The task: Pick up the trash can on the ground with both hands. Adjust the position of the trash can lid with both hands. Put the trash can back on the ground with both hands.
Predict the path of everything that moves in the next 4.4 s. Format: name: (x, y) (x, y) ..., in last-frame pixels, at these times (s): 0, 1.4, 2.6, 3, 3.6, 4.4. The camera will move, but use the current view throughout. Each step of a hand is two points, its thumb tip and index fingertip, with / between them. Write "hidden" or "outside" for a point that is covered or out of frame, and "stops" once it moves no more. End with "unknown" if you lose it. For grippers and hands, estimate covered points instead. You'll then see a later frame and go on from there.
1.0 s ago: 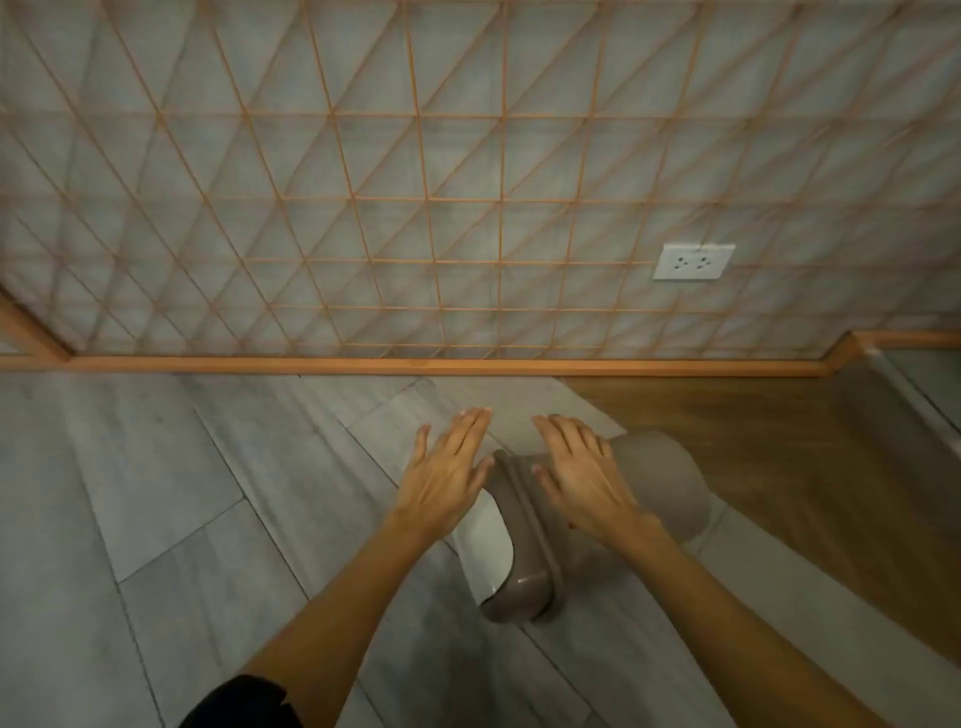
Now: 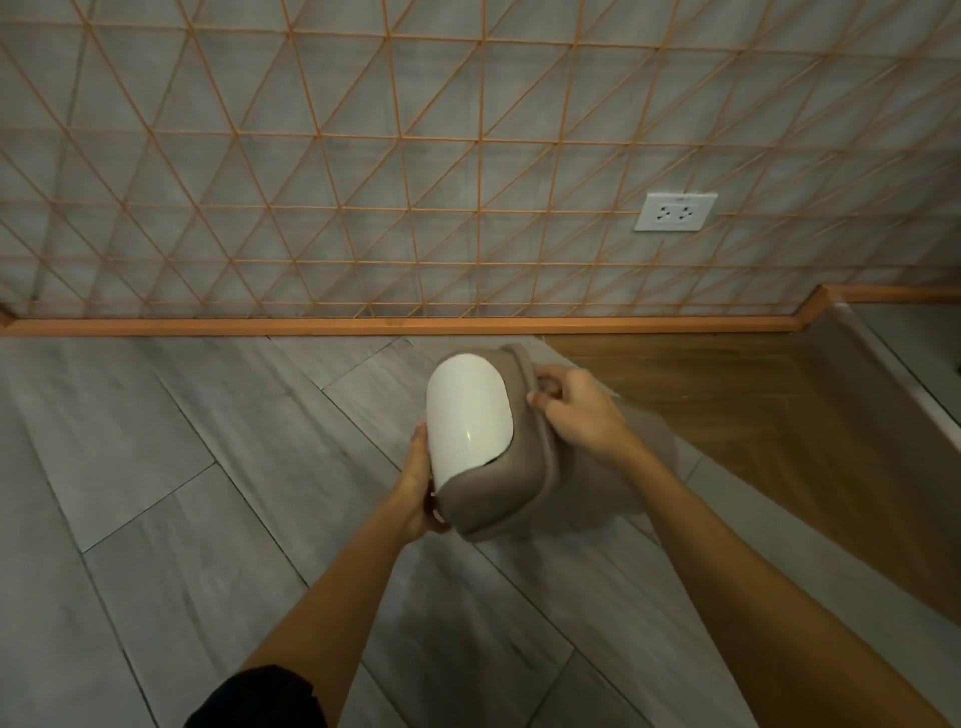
brown trash can with white swing lid: (538, 450) (564, 422) (567, 408) (558, 395) (542, 340) (530, 311)
left hand: (424, 420)/(463, 457) (540, 345)/(495, 350) (535, 375)/(508, 370) (518, 349)/(506, 357) (506, 282)/(498, 299) (497, 244)/(477, 266)
right hand: (531, 391)/(522, 370) (647, 424)/(634, 416) (627, 356)/(641, 346) (612, 344)/(631, 343) (586, 279)/(607, 285) (563, 238)/(588, 250)

